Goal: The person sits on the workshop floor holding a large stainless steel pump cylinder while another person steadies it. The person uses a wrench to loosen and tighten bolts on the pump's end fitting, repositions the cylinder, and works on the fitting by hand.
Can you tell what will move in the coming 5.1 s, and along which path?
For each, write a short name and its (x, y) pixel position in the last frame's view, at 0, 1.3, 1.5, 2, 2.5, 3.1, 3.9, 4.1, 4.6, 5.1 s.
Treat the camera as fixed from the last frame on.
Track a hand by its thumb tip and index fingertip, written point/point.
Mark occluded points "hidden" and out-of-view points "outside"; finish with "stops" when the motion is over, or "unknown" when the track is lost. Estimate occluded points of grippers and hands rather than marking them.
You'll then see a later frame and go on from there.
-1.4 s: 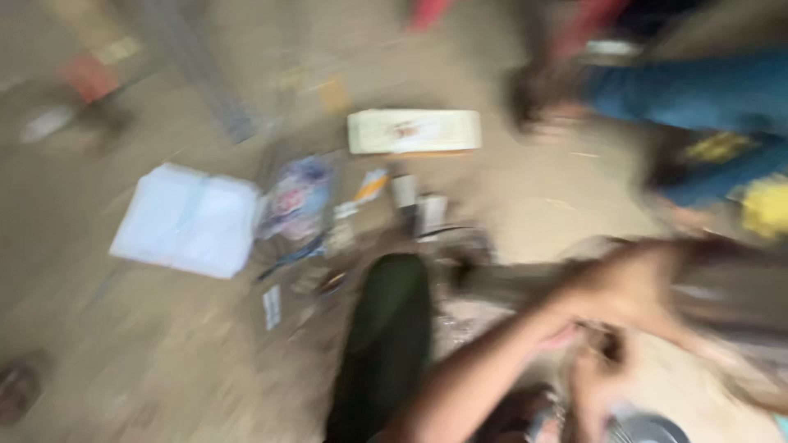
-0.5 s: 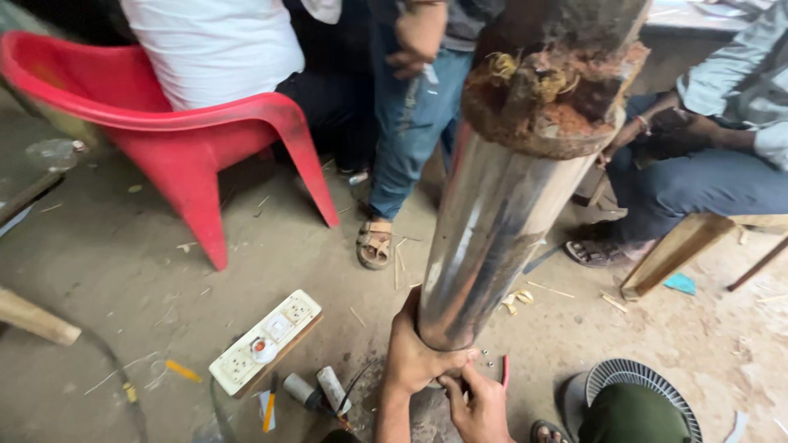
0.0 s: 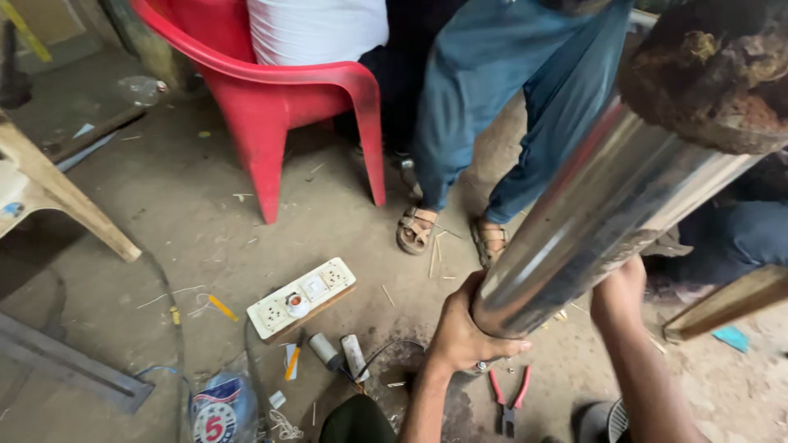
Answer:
stainless steel pump cylinder: (597, 209) (567, 261) (566, 250) (594, 240) (577, 262) (584, 253) (565, 265) (566, 267) (566, 285) (559, 289)
silver wrench: hidden (392, 243) (392, 243) (498, 295) (656, 372) (530, 415) (546, 400) (550, 396) outside outside
left hand: (526, 346)/(503, 273) (537, 348)/(506, 267) (536, 346)/(506, 265) (532, 346)/(509, 273) (531, 353)/(507, 273) (531, 353)/(508, 271) (536, 352)/(509, 270) (537, 353)/(508, 271) (542, 363)/(512, 278) (545, 363)/(511, 277)
right hand: (596, 239)/(578, 233) (464, 274)/(448, 271) (447, 292)/(436, 284) (463, 260)/(465, 253) (651, 349)/(626, 333) (543, 418)/(532, 439) (545, 372)/(538, 371) (544, 395)/(545, 405) (503, 421)/(499, 442) outside

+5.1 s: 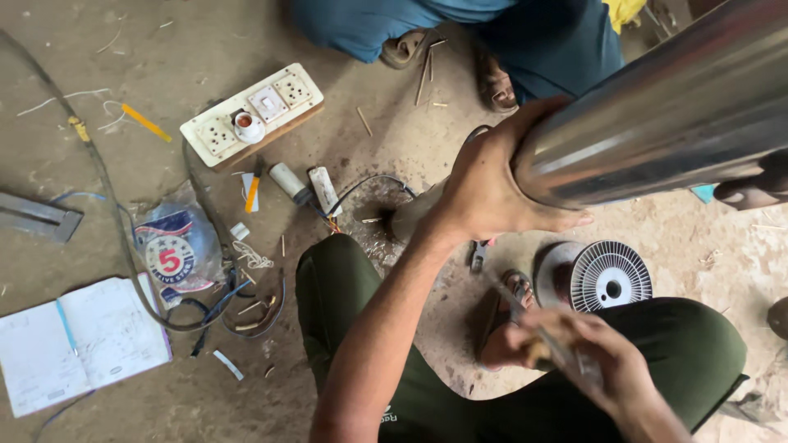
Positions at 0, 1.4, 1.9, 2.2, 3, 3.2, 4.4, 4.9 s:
stainless steel pump cylinder: (640, 123) (623, 123) (615, 123) (618, 124) (623, 137) (624, 141) (691, 17) (700, 1)
silver wrench: (542, 332) (482, 290) (561, 249) (565, 239) (538, 272) (526, 279) (646, 225) (596, 159)
left hand: (581, 223)/(565, 99) (581, 223)/(562, 94) (580, 224)/(565, 92) (581, 213)/(560, 93) (585, 212)/(561, 97) (587, 214)/(565, 98) (570, 188)/(580, 51) (594, 159)/(543, 52)
right hand: (566, 324)/(529, 325) (483, 321)/(463, 324) (584, 249)/(571, 275) (585, 232)/(586, 259) (563, 284)/(569, 312) (552, 293)/(556, 323) (674, 256)/(664, 284) (603, 108)/(578, 104)

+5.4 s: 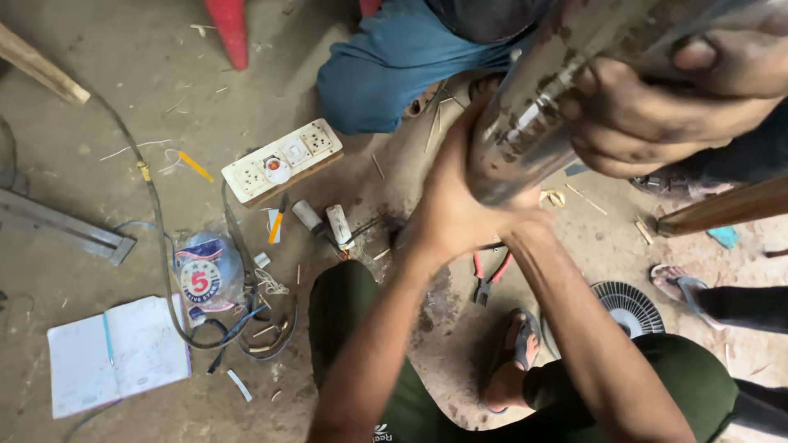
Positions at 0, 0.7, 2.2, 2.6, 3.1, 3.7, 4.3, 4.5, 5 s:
stainless steel pump cylinder: (573, 86) (538, 119) (553, 112) (544, 112) (545, 116) (549, 105) (533, 104) (533, 107) (539, 108)
silver wrench: (567, 234) (568, 279) (531, 259) (551, 221) (525, 250) (481, 279) (542, 217) (527, 210) (520, 241)
left hand: (526, 203)/(490, 94) (504, 212)/(514, 99) (540, 198)/(505, 91) (537, 196)/(507, 89) (530, 197)/(495, 93) (527, 197)/(492, 94) (526, 193)/(486, 87) (524, 195)/(491, 91) (530, 193)/(486, 94)
right hand: (512, 145)/(490, 119) (588, 287)/(571, 301) (550, 278)/(536, 301) (557, 222)/(577, 247) (540, 261)/(553, 293) (493, 300)/(484, 324) (551, 207)/(571, 231) (545, 169)/(572, 188) (543, 254)/(559, 279)

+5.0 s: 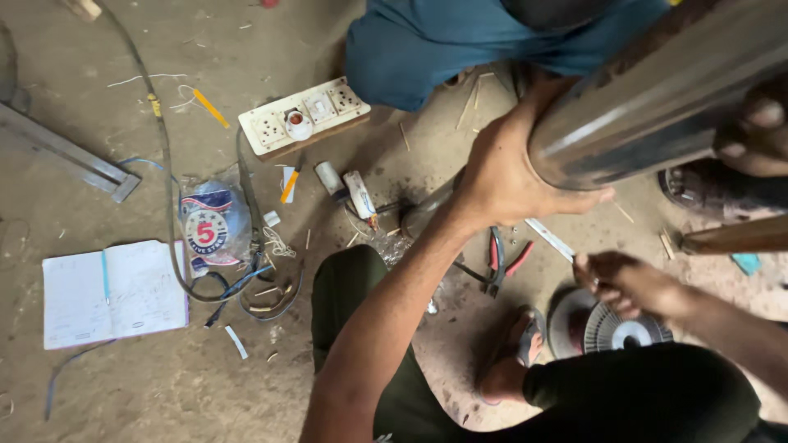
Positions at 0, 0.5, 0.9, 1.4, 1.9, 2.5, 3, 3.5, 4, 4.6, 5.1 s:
stainless steel pump cylinder: (640, 105) (636, 111) (625, 114) (633, 104) (630, 116) (617, 128) (624, 126) (648, 123) (622, 130) (608, 126) (599, 141)
silver wrench: (557, 244) (527, 276) (564, 232) hidden hidden hidden hidden hidden (559, 228) (552, 219) (552, 227)
left hand: (603, 201)/(576, 78) (598, 204)/(570, 80) (593, 207)/(572, 87) (586, 205)/(565, 83) (590, 208)/(565, 90) (591, 210)/(563, 97) (594, 208)/(567, 94) (588, 217)/(571, 102) (551, 222)/(506, 126) (517, 197)/(473, 157) (510, 199)/(475, 160)
right hand: (580, 261)/(593, 290) (538, 298)/(530, 311) (589, 246)/(589, 249) (650, 174)/(651, 170) (569, 199)/(555, 166) (568, 204)/(555, 174) (556, 208)/(543, 182) (551, 240)/(570, 233) (575, 229)/(612, 258) (578, 217)/(600, 247) (583, 226)/(612, 242)

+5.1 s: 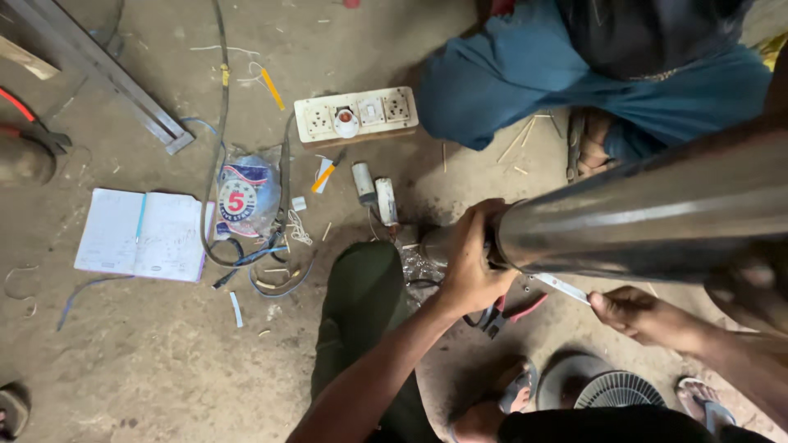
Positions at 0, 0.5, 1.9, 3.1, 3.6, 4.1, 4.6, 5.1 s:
stainless steel pump cylinder: (634, 221) (646, 236) (657, 229) (645, 250) (659, 248) (764, 164) (720, 210) (675, 253)
silver wrench: (569, 290) (566, 309) (560, 307) (543, 340) (526, 342) (551, 281) (682, 339) (629, 353)
left hand: (528, 254)/(502, 206) (533, 270)/(523, 207) (533, 263)/(525, 202) (538, 270)/(524, 212) (532, 270)/(518, 216) (539, 266)/(510, 205) (498, 281)/(540, 215) (540, 293)/(500, 229)
right hand: (601, 299)/(629, 323) (592, 327)/(615, 364) (585, 322)/(599, 348) (566, 367)/(562, 403) (547, 381)/(539, 415) (586, 283)/(597, 302) (700, 381)/(686, 399) (630, 398)/(607, 416)

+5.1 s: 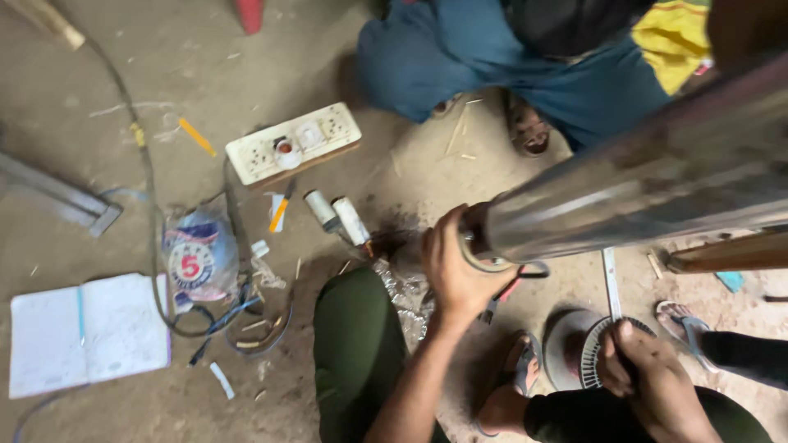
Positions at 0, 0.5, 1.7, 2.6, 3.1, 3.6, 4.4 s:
stainless steel pump cylinder: (628, 185) (612, 173) (628, 239) (623, 258) (611, 265) (618, 241) (600, 252)
silver wrench: (612, 289) (540, 319) (561, 314) (559, 318) (560, 320) (563, 308) (577, 319)
left hand: (520, 259)/(466, 209) (499, 291)/(490, 205) (502, 296)/(476, 235) (504, 297)/(475, 236) (503, 297)/(476, 237) (509, 290)/(469, 230) (515, 290)/(484, 228)
right hand: (625, 330)/(611, 355) (579, 362)/(576, 388) (591, 315)/(614, 349) (580, 320)/(613, 338) (585, 329)/(618, 351) (597, 314)/(627, 343) (605, 329)/(630, 364)

